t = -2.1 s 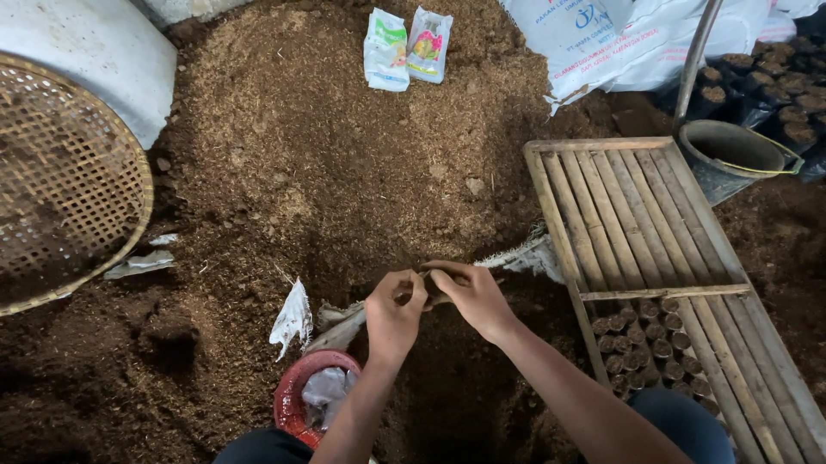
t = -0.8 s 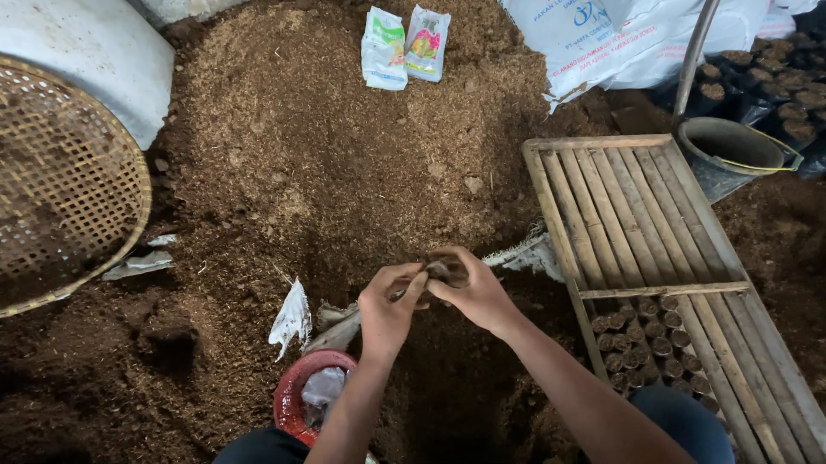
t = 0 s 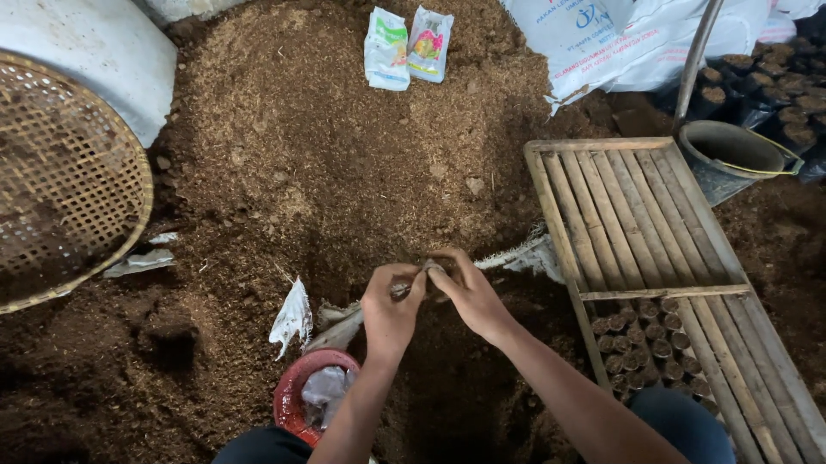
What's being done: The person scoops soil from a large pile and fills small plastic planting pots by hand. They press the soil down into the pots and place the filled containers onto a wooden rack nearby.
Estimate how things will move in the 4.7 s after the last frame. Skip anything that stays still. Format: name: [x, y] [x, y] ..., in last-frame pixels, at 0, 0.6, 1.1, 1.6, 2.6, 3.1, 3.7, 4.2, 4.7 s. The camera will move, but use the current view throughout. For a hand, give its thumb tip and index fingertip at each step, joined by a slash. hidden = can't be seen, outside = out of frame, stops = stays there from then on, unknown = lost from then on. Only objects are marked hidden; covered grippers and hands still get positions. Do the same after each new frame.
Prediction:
right hand: [429, 269]/[430, 253] [436, 272]/[436, 265] [441, 276]/[441, 271] [440, 277]/[441, 274] [428, 282]/[430, 271] [433, 274]/[434, 271] [433, 268]/[436, 263] [438, 266]/[437, 261] [431, 273]/[429, 265]

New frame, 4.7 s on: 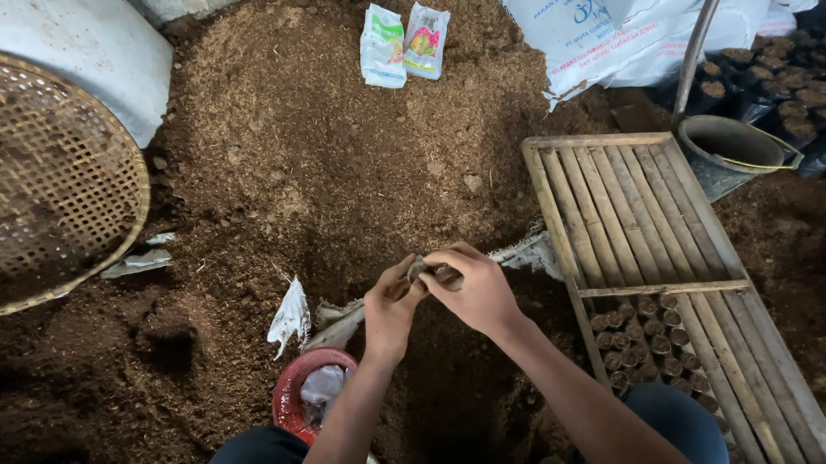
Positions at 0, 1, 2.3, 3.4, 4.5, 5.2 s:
left hand: [426, 277]/[415, 256] [421, 275]/[418, 254] [445, 295]/[431, 263] [442, 295]/[426, 266] [442, 294]/[430, 254] [439, 294]/[427, 255]

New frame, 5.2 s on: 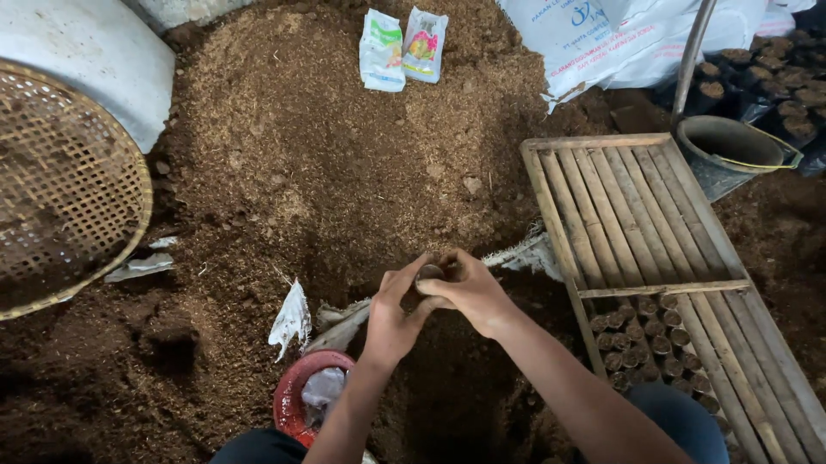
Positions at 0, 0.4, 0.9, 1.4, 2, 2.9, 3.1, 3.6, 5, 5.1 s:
small soil-filled plastic planting bag: [427, 278] [412, 285] [410, 284] [415, 285] [422, 286] [431, 274] stops
left hand: [437, 295]/[425, 257] [431, 287]/[415, 261] [426, 291]/[408, 264] [437, 292]/[418, 265] [440, 297]/[420, 268] [417, 277]/[414, 271] [411, 277]/[412, 273] [419, 278]/[417, 274] [412, 276]/[417, 276] [410, 276]/[416, 276]
right hand: [413, 283]/[429, 268] [416, 294]/[423, 279] [423, 286]/[419, 277] [432, 274]/[432, 275] [437, 281]/[433, 278] [424, 274]/[431, 255] stops

